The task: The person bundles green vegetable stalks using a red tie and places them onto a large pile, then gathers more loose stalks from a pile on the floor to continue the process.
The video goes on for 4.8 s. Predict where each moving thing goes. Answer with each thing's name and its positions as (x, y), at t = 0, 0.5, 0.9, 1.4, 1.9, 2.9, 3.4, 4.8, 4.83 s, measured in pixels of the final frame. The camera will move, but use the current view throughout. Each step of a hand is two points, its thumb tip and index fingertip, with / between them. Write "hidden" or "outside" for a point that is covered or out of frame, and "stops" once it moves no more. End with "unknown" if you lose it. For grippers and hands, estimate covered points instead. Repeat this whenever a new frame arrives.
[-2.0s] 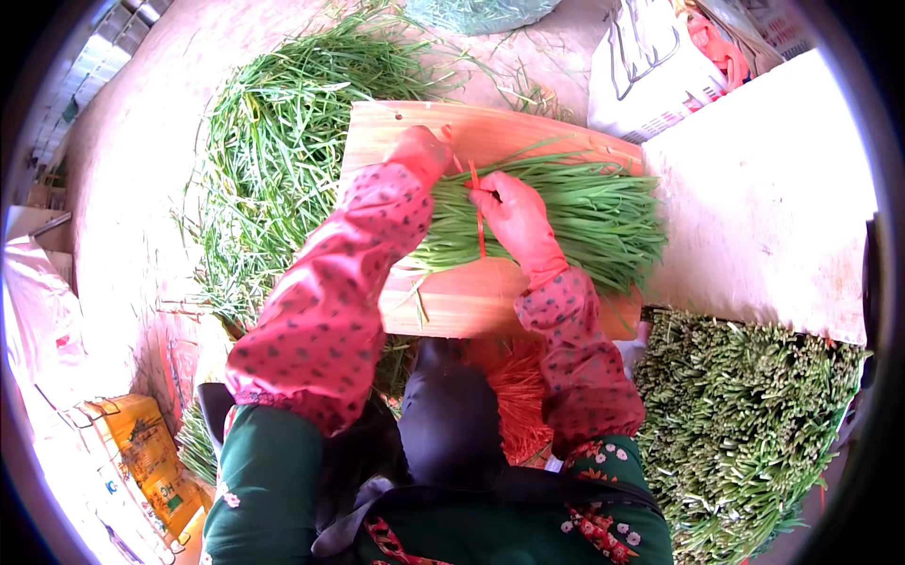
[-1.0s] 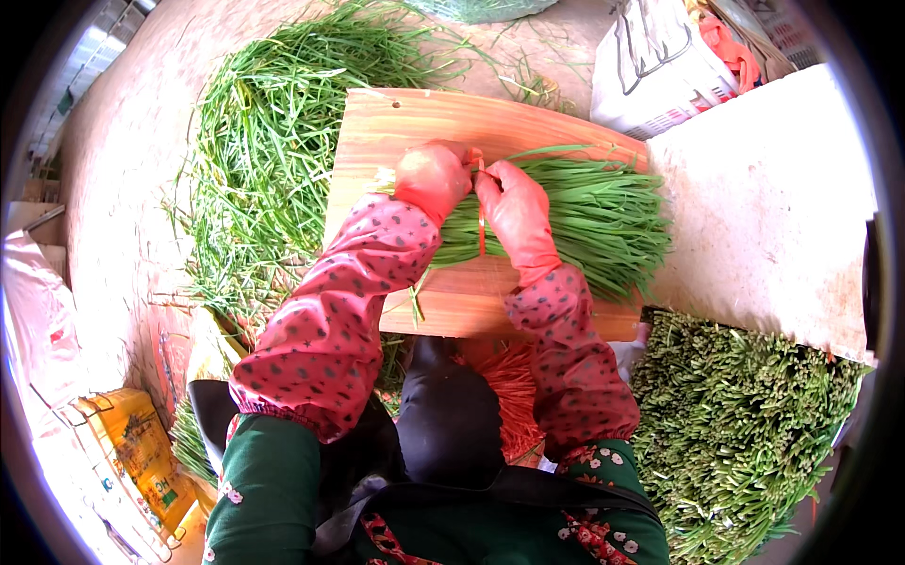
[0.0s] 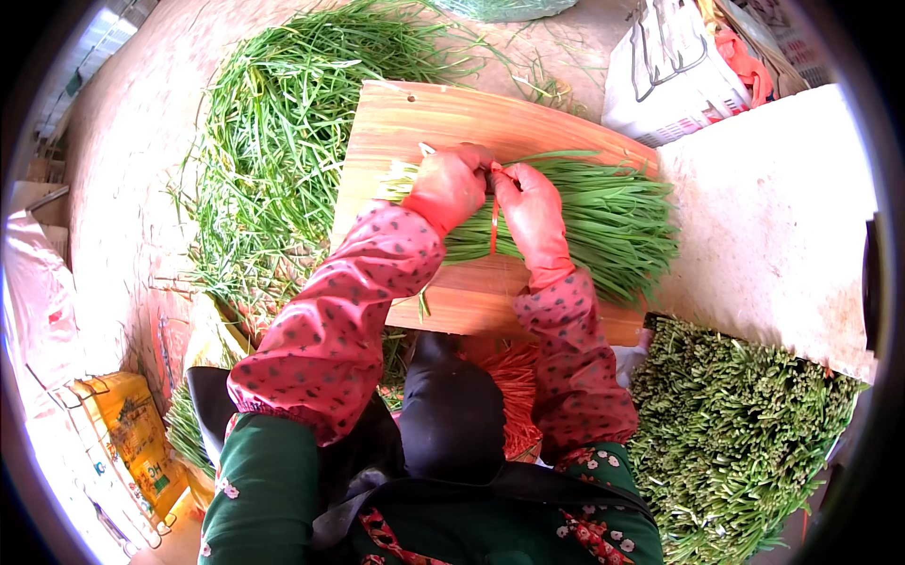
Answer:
bundle of green stalks: (566, 215) (566, 215) (566, 215) (566, 215) (573, 222) (544, 237) (580, 139) (519, 194) (518, 197)
red plastic tie: (495, 198) (495, 194) (496, 202) (493, 236) (497, 231) (490, 244) hidden (505, 235) (504, 237)
left hand: (481, 169)/(491, 163) (488, 170)/(502, 160) (487, 168)/(494, 169) (504, 163)/(509, 162) (474, 249)/(493, 162) (501, 283)/(479, 207) (529, 268)/(526, 116) (485, 266)/(443, 187) (483, 271)/(441, 188)
right hand: (494, 174)/(497, 183) (489, 183)/(493, 186) (487, 187)/(494, 188) (480, 202)/(489, 189) (490, 203)/(500, 202) (495, 276)/(490, 251) (531, 230)/(538, 193) (522, 262)/(526, 249) (520, 258)/(524, 244)

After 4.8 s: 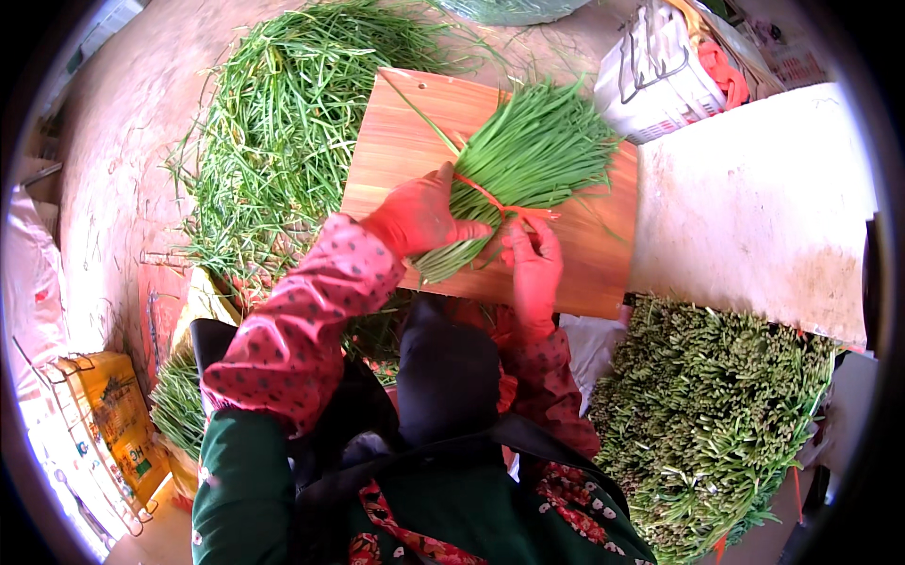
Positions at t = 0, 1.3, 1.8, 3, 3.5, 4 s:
bundle of green stalks: (515, 171) (526, 181) (504, 204) (482, 209) stops
red plastic tie: (499, 208) (509, 222) (508, 182) (482, 195) (494, 208) (493, 204)
left hand: (481, 235)/(444, 163) (484, 215)/(483, 170) (461, 226)/(492, 163) (371, 126)/(379, 118) (399, 266)/(396, 246) (236, 263)/(248, 261)
right hand: (513, 227)/(516, 216) (517, 241)/(514, 239) (512, 173)/(518, 175) (485, 167)/(492, 169) (494, 160)/(501, 164) (501, 162)/(507, 163)

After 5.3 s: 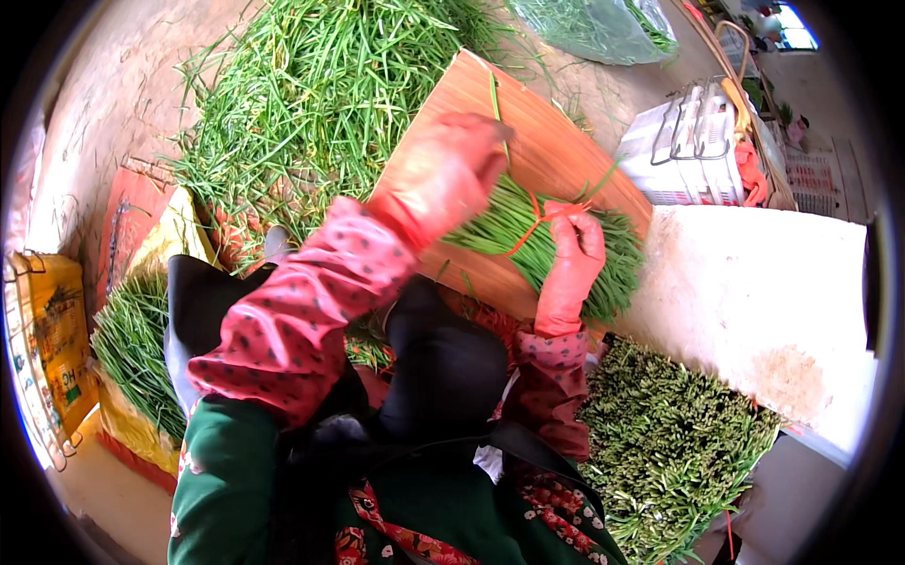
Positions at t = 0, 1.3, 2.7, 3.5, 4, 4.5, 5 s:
bundle of green stalks: (537, 237) (551, 235) (273, 172) (256, 199) (290, 221) (316, 248) (328, 235)
red plastic tie: (537, 219) (510, 230) (317, 253) (312, 273) (281, 313) (339, 338) (352, 322)
left hand: (496, 167)/(503, 140) (499, 249)/(500, 216) (257, 254)/(339, 241) (267, 274)/(334, 257) (315, 310)/(340, 269) (309, 335)/(357, 287) (328, 324)/(352, 272)
right hand: (559, 218)/(561, 219) (543, 325)/(542, 306) (341, 365)/(344, 359) (319, 404)/(343, 394) (309, 316)/(346, 311) (442, 260)/(513, 213) (375, 272)/(404, 240)

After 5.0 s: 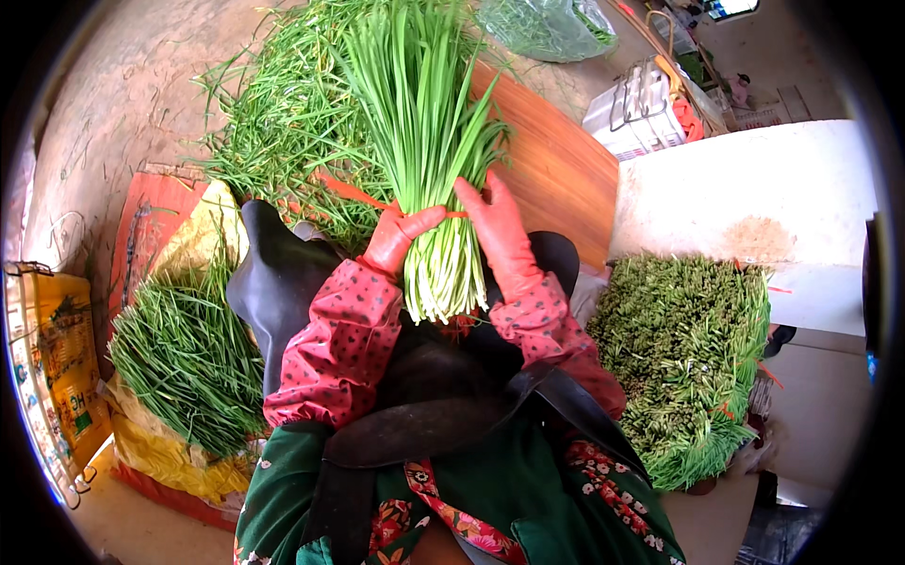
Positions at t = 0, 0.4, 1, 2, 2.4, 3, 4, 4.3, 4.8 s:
bundle of green stalks: (427, 158) (426, 160) (421, 172) (425, 171) (434, 181) (449, 174) (788, 342) (805, 366) (752, 321)
red plastic tie: (452, 215) (450, 214) (418, 202) (429, 224) (439, 228) (423, 237) (794, 340) (803, 349) hidden
left hand: (442, 209)/(444, 185) (439, 207)/(444, 187) (360, 187)/(449, 205) (403, 212)/(451, 210) (409, 217)/(449, 216) (377, 229)/(409, 216) (610, 271)/(609, 260) (478, 226)/(489, 245) (423, 219)/(428, 226)
right hand: (463, 180)/(471, 167) (450, 234)/(465, 232) (471, 209)/(480, 173) (461, 273)/(471, 263) (465, 238)/(473, 236) (483, 225)/(472, 193) (829, 370)/(831, 335) (807, 376)/(809, 356) (753, 331)/(767, 327)

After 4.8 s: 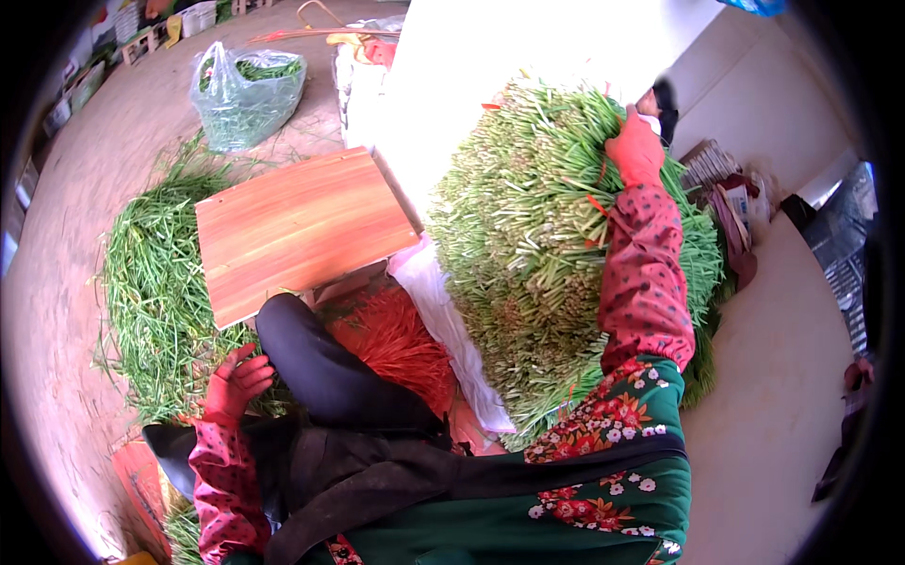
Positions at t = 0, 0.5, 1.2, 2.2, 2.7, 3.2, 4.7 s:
bundle of green stalks: (601, 127) (582, 113) hidden hidden hidden hidden hidden
red plastic tie: hidden hidden hidden hidden hidden (360, 300) (263, 234)
left hand: (230, 352)/(249, 348) (238, 360)/(255, 357) (259, 335)/(232, 312) (265, 324)/(238, 316) (265, 325)/(237, 315) (265, 326)/(241, 310) (213, 505)/(211, 500)
right hand: (611, 133)/(624, 113) (589, 113)/(596, 87) (395, 355)/(400, 357) (369, 360)/(374, 364) (371, 345)/(366, 350) (358, 310)/(353, 317) (194, 369)/(194, 366)

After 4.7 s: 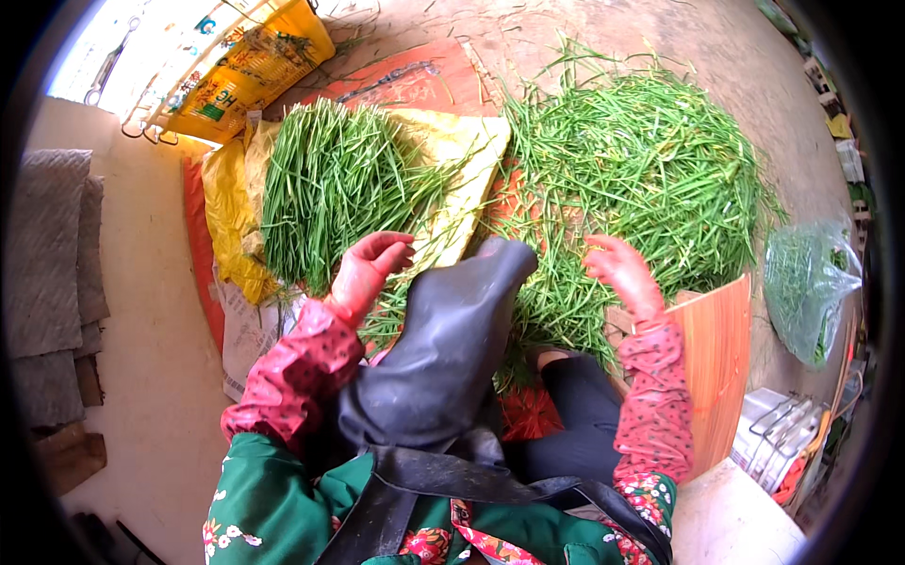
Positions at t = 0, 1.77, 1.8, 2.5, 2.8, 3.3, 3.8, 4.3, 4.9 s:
handful of loose green stalks: (290, 184) (305, 166) (305, 165) (433, 218) (438, 209) (438, 216) (463, 224) (470, 232) (525, 134)
left hand: (411, 248)/(416, 239) (309, 171)/(292, 167) (311, 172)/(292, 167) (428, 253)/(414, 219) (442, 185)/(425, 164) (482, 251)/(477, 222) (489, 267)/(480, 212) (473, 242)/(468, 225) (495, 239)/(525, 195)
right hand: (595, 256)/(592, 243) (481, 272)/(485, 262) (477, 267)/(481, 255) (459, 205)/(463, 202) (489, 209)/(475, 207) (483, 229)/(489, 220) (492, 224)/(493, 213) (484, 225)/(483, 219) (619, 134)/(611, 129)

